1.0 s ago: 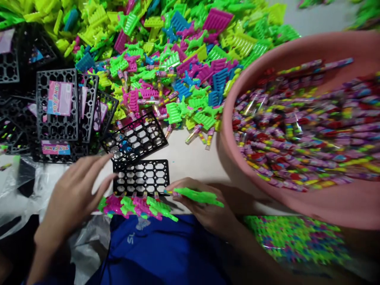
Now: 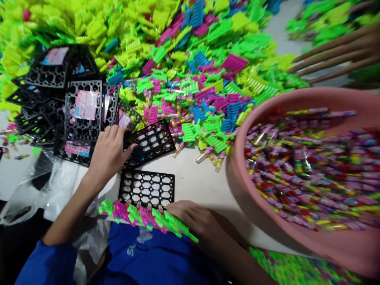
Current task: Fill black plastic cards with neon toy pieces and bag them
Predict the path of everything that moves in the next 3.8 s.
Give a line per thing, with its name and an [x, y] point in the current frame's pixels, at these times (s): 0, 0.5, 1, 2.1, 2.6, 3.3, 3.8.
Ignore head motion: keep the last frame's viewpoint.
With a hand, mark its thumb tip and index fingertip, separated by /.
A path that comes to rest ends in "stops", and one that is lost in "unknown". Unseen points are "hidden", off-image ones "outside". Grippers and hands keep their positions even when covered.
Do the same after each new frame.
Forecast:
black perforated plastic card: [147, 189] [147, 190] [168, 197] [165, 192] [165, 185] [172, 191] [172, 193]
black plastic card with label: [148, 144] [72, 113] [70, 127] stops
blue toy piece: hidden hidden hidden [165, 164] [153, 177] [146, 175] [146, 175]
left hand: [133, 143]/[127, 131] [47, 120]/[41, 111] [112, 187]/[116, 173] [142, 185]/[147, 177] stops
right hand: [178, 221]/[165, 216] [176, 191]/[164, 183] [174, 154]/[178, 148] [152, 172]/[158, 173] [156, 182]/[147, 178] [182, 167]/[178, 157] [184, 175]/[191, 175]

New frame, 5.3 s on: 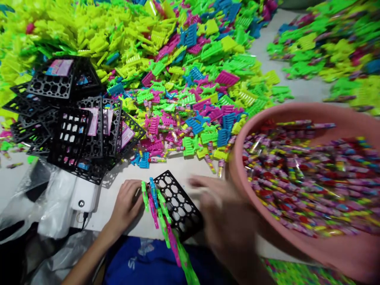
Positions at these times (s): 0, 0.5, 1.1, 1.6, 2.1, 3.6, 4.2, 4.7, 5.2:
black perforated plastic card: [176, 205] [179, 207] [173, 201] [169, 200] [169, 198] [172, 206] [173, 196] [167, 193] [173, 191]
green toy piece: [191, 146] [191, 146] [191, 146] [183, 173] [188, 200] [163, 211] hidden hidden hidden
blue toy piece: [141, 160] [141, 160] [141, 160] [141, 160] [141, 160] [140, 161] [221, 194] [190, 225] [169, 215]
left hand: [144, 195]/[147, 188] [145, 195]/[148, 189] [139, 190]/[143, 184] [138, 189]/[142, 184] [132, 192]/[131, 176] [150, 266]/[161, 229] [161, 251]/[176, 227] [151, 231]/[146, 216] [163, 257]/[171, 230]

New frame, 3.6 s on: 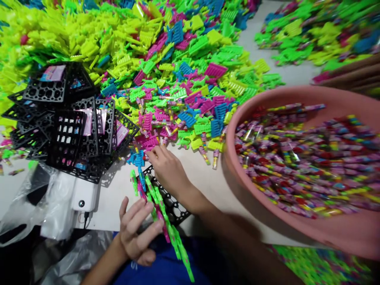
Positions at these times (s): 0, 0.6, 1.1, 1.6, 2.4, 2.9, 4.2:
black perforated plastic card: [168, 198] [169, 189] [166, 189] [170, 185] [161, 184] [161, 179] [159, 182]
blue toy piece: [137, 158] [215, 184] [187, 216] [167, 208] [158, 193] stops
yellow toy piece: hidden [149, 153] [149, 153] [149, 153] [143, 149] [190, 198] [168, 213]
left hand: [149, 257]/[159, 221] [158, 241]/[174, 218] [151, 226]/[146, 213] [161, 247]/[170, 222] [164, 244]/[167, 220] [161, 238]/[166, 213] [166, 222]/[160, 206]
right hand: [156, 160]/[145, 155] [186, 188]/[184, 186] [178, 206]/[165, 199] [168, 204]/[162, 208] [158, 156]/[150, 149] [177, 199]/[170, 193] [167, 208]/[155, 200]

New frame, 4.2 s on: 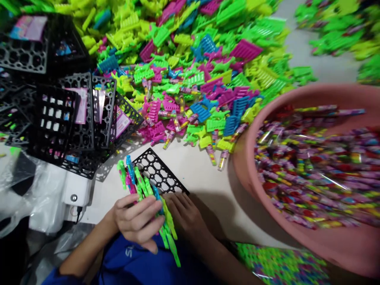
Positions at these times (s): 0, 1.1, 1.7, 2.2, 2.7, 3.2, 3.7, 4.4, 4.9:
black perforated plastic card: [158, 179] hidden [154, 168] [150, 178] [161, 198] [172, 208] [159, 200] [162, 205] [165, 217]
yellow toy piece: [169, 219] [171, 260] stops
pink toy piece: hidden [212, 204] [171, 213] [178, 275] stops
pink toy piece: hidden hidden hidden hidden [177, 122] [197, 190] [165, 182] [157, 183] [154, 187]
right hand: [165, 208]/[153, 199] [177, 192]/[176, 194] [167, 204]/[157, 200] [174, 184]/[158, 181] [181, 137]/[182, 119] [167, 184]/[162, 184] [159, 183]/[147, 173] [154, 179]/[149, 182] [161, 182]/[146, 179]

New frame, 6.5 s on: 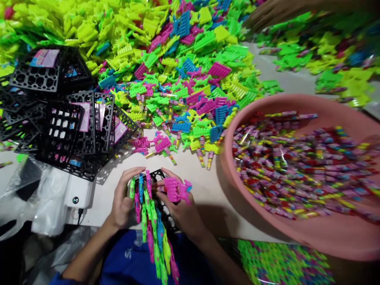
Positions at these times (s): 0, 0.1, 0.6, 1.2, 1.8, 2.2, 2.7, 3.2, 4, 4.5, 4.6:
black perforated plastic card: [163, 201] [161, 200] [161, 197] [162, 200] [163, 198] [166, 193] [164, 192] [168, 199] [156, 184] [151, 181] [151, 178]
pink toy piece: [177, 190] [171, 190] [155, 192] [156, 194] [156, 194] hidden hidden hidden hidden hidden hidden
pink toy piece: [161, 143] [161, 143] [161, 143] [161, 143] [189, 173] [174, 203] [160, 209] hidden hidden hidden hidden
green toy piece: hidden hidden hidden hidden [170, 146] [170, 146] [170, 146] [169, 144] [186, 174] [166, 193] [166, 195]
left hand: [129, 199]/[140, 174] [130, 199]/[142, 175] [138, 193]/[140, 174] [139, 187]/[141, 185] [123, 188]/[125, 171] [146, 224]/[165, 195] [155, 214]/[168, 193] [159, 273]/[172, 226] [129, 242]/[156, 203] [126, 226]/[150, 191] [126, 224]/[151, 190]
right hand: [157, 189]/[156, 175] [157, 190]/[154, 172] [156, 198]/[150, 175] [164, 187]/[151, 175] [169, 175]/[166, 169] [164, 198]/[153, 193] [160, 200]/[150, 194] [157, 163]/[153, 152] [186, 177]/[181, 173] [160, 192]/[152, 185] [162, 196]/[152, 185]

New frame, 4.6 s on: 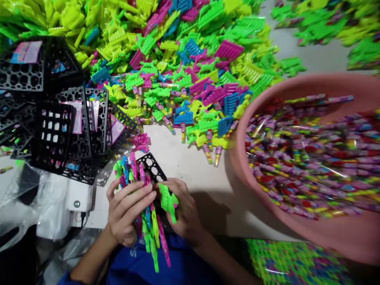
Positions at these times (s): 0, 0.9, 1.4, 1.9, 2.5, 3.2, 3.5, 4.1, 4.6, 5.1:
black perforated plastic card: [152, 183] [152, 185] [157, 191] [156, 180] [151, 174] [149, 177] [147, 179] [158, 191] [159, 181] [156, 174]
green toy piece: [169, 201] [157, 210] hidden hidden hidden hidden hidden hidden hidden hidden
green toy piece: hidden hidden hidden [170, 154] [177, 195] [162, 210] stops
blue toy piece: [183, 116] [183, 116] [183, 116] [183, 116] [183, 116] [183, 116] [183, 116] [180, 169] [192, 193] [194, 220]
left hand: [126, 236]/[152, 196] [127, 225]/[152, 197] [149, 272]/[170, 225] [145, 233]/[167, 201] [141, 234]/[160, 197] [140, 234]/[161, 200] [140, 241]/[159, 199] [148, 252]/[168, 202] [150, 242]/[171, 201] [148, 237]/[172, 200]
right hand: [166, 198]/[154, 188] [161, 200]/[148, 195] [162, 139]/[159, 129] [180, 162]/[178, 153] [166, 194]/[158, 193] [159, 195]/[153, 197] [166, 191]/[152, 188] [181, 178]/[177, 173] [177, 199]/[176, 178] [176, 210]/[170, 198]

